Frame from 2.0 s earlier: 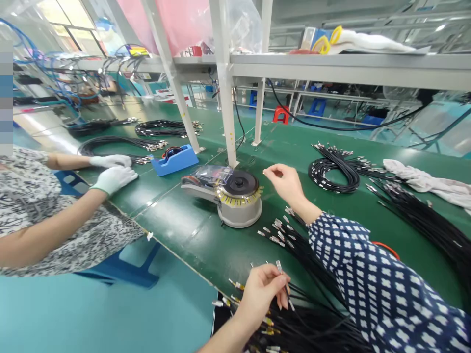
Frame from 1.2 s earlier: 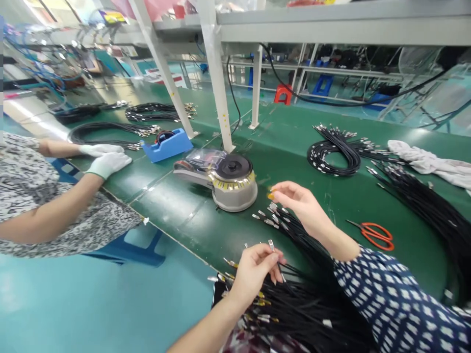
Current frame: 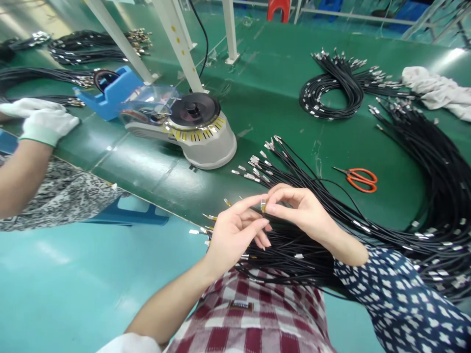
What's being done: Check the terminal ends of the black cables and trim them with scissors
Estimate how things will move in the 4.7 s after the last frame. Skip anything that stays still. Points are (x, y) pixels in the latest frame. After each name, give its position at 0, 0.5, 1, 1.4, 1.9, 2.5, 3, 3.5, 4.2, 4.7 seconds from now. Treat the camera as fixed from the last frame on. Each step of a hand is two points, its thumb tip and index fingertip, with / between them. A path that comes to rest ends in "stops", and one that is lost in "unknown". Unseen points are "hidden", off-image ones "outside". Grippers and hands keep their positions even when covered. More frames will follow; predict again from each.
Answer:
black cable with metal terminals: (263, 209) (262, 209) (261, 207) (260, 210) (260, 214) (256, 226) (229, 217) hidden hidden hidden
black cable with metal terminals: hidden hidden hidden hidden hidden hidden hidden (269, 199) (266, 216) (255, 211)
small piece of yellow tape: (264, 209) (262, 209) (261, 209) (260, 212) (260, 215) (256, 227) (229, 219) hidden hidden hidden
small piece of yellow tape: hidden hidden hidden hidden hidden hidden hidden hidden (264, 199) (266, 214)
left hand: (271, 217)/(268, 195) (266, 209)/(267, 199) (268, 215)/(257, 216) (264, 215)/(260, 220) (267, 220)/(257, 223) (261, 233)/(256, 235) (235, 216)/(230, 206) (265, 192)/(268, 192) (268, 222)/(267, 221) (263, 218)/(256, 201)
right hand: (266, 206)/(269, 212) (263, 207)/(268, 212) (266, 209)/(267, 212) (262, 208)/(265, 214) (262, 215)/(262, 219) (262, 202)/(261, 207) (277, 185)/(279, 186) (276, 206)/(277, 205) (270, 209)/(267, 211) (269, 216)/(274, 203)

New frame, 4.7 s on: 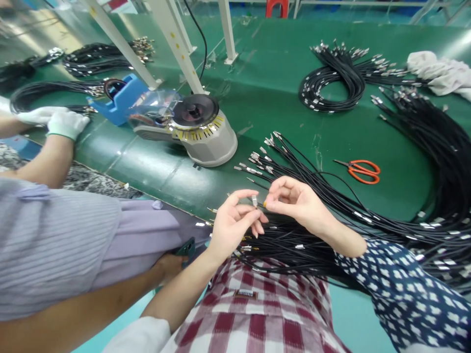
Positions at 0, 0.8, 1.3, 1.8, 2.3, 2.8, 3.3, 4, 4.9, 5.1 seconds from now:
black cable with metal terminals: (255, 203) (259, 205) (258, 205) (254, 204) (251, 204) (255, 206) (254, 206) (255, 208) (255, 210) (259, 215)
small piece of yellow tape: (264, 205) (260, 207) (259, 207) (259, 206) (263, 205) (256, 208) (255, 209) (255, 209) (256, 210) (259, 215)
left hand: (262, 209)/(256, 194) (262, 213)/(263, 194) (262, 214)/(263, 196) (257, 206)/(257, 196) (260, 211)/(250, 215) (265, 213)/(253, 215) (257, 208)/(256, 216) (263, 216)/(255, 219) (265, 218)/(258, 220) (265, 221)/(264, 226)
right hand: (266, 207)/(272, 195) (261, 206)/(273, 197) (258, 208)/(270, 199) (261, 206)/(270, 195) (263, 207)/(271, 196) (259, 210)/(267, 198) (256, 208)/(265, 200) (255, 210)/(266, 196) (259, 214)/(262, 195) (262, 219)/(261, 196)

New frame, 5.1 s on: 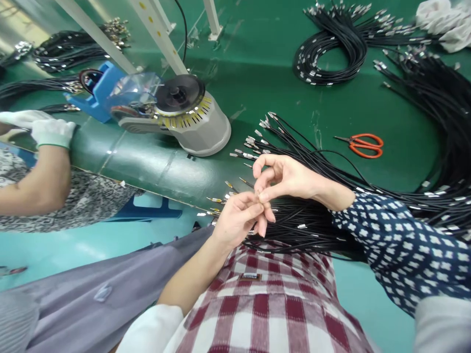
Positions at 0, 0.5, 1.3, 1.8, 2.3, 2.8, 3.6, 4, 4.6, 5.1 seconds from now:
orange-handled scissors: (362, 144) (362, 144) (362, 144) (355, 139) (391, 176) (382, 239) (374, 245) (376, 242) (373, 179) (371, 139)
black cable with metal terminals: (258, 198) (241, 183) hidden hidden hidden hidden hidden hidden hidden hidden
black cable with metal terminals: hidden (274, 168) (257, 175) (258, 181) (318, 207) (330, 226) (327, 232) (326, 231) (327, 233) (244, 182)
small piece of yellow tape: (258, 198) (242, 184) hidden hidden hidden hidden hidden hidden hidden hidden
left hand: (265, 203)/(265, 208) (254, 188)/(251, 188) (262, 176)/(265, 177) (261, 186)/(263, 187) (312, 208)/(312, 218) (320, 225)/(319, 231) (320, 231)/(322, 233) (318, 229)/(320, 232) (314, 229)/(320, 228) (250, 180)/(253, 188)
right hand: (261, 201)/(259, 178) (275, 172)/(273, 170) (272, 191)/(275, 196) (349, 141)/(346, 141) (381, 181)/(365, 181) (367, 243)/(409, 248) (365, 247)/(410, 259) (363, 247)/(401, 255) unknown

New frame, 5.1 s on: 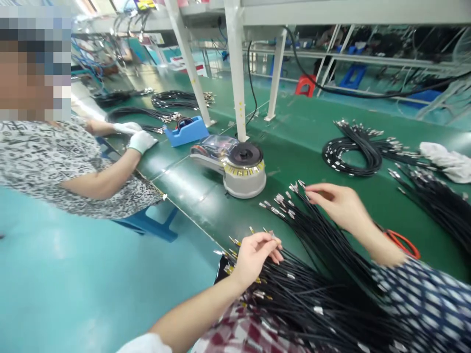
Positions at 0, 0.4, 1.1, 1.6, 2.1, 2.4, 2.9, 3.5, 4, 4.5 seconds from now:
black cable with metal terminals: (274, 238) (272, 237) (272, 236) (279, 241) (285, 248) (285, 249) (285, 249) (285, 248) (287, 251) (284, 252)
small piece of yellow tape: hidden (261, 167) (267, 161) (294, 229) (287, 252) stops
left hand: (281, 239)/(279, 246) (279, 239)/(275, 247) (279, 238)/(275, 247) (286, 247)/(282, 238) (288, 255)/(290, 240) (288, 256)/(291, 241) (287, 257)/(290, 241) (286, 249)/(289, 242) (291, 257)/(286, 260) (295, 261)/(282, 258)
right hand: (313, 195)/(310, 193) (262, 159)/(262, 167) (260, 163)/(266, 163) (294, 231)/(298, 235) (291, 250)/(293, 256) stops

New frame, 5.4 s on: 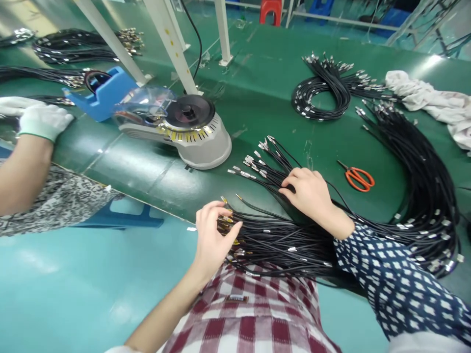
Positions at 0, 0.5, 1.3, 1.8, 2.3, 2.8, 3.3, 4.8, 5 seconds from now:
black cable with metal terminals: hidden (284, 195) (271, 215) (271, 216) (270, 217) (269, 216) (266, 213) stops
left hand: (238, 221)/(231, 216) (267, 204)/(264, 194) (277, 224)/(273, 208) (275, 225)/(274, 207) (274, 225)/(274, 207) (274, 225)/(274, 207) (267, 215)/(268, 204) (270, 221)/(272, 205) (269, 219)/(271, 206)
right hand: (281, 187)/(286, 187) (285, 192)/(288, 196) (276, 220)/(278, 209) (274, 222)/(281, 210) (273, 220)/(281, 210) (272, 218)/(279, 210) (274, 216)/(281, 206) (270, 217)/(279, 207) (270, 215)/(278, 209)

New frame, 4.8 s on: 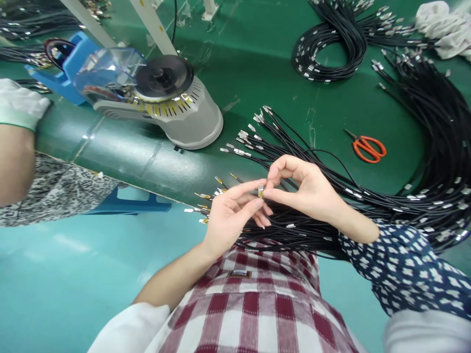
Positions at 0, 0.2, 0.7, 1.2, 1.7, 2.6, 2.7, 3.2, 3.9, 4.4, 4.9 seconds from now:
black cable with metal terminals: (261, 191) (260, 190) (260, 190) (263, 194) (263, 194) (247, 203) (235, 206) hidden hidden hidden hidden
black cable with metal terminals: hidden hidden hidden hidden hidden hidden hidden (248, 156) (248, 149) (247, 158) (241, 174)
small piece of yellow tape: (261, 194) (261, 193) (260, 192) (263, 196) (263, 195) (247, 204) (235, 207) hidden hidden hidden hidden
left hand: (264, 199)/(267, 181) (263, 197)/(266, 182) (268, 198)/(259, 200) (268, 200)/(264, 204) (270, 200)/(261, 202) (256, 208)/(249, 210) (248, 207)/(239, 205) (241, 167)/(239, 160) (247, 145)/(243, 145) (255, 162)/(255, 164) (246, 180)/(249, 181)
right hand: (264, 193)/(273, 183) (264, 191)/(272, 184) (265, 194)/(275, 180) (265, 192)/(280, 175) (270, 193)/(286, 185) (277, 166)/(278, 164) (274, 169)/(279, 167) (277, 170)/(278, 167) (273, 181)/(277, 185) (275, 170)/(266, 172) (224, 132)/(225, 134)

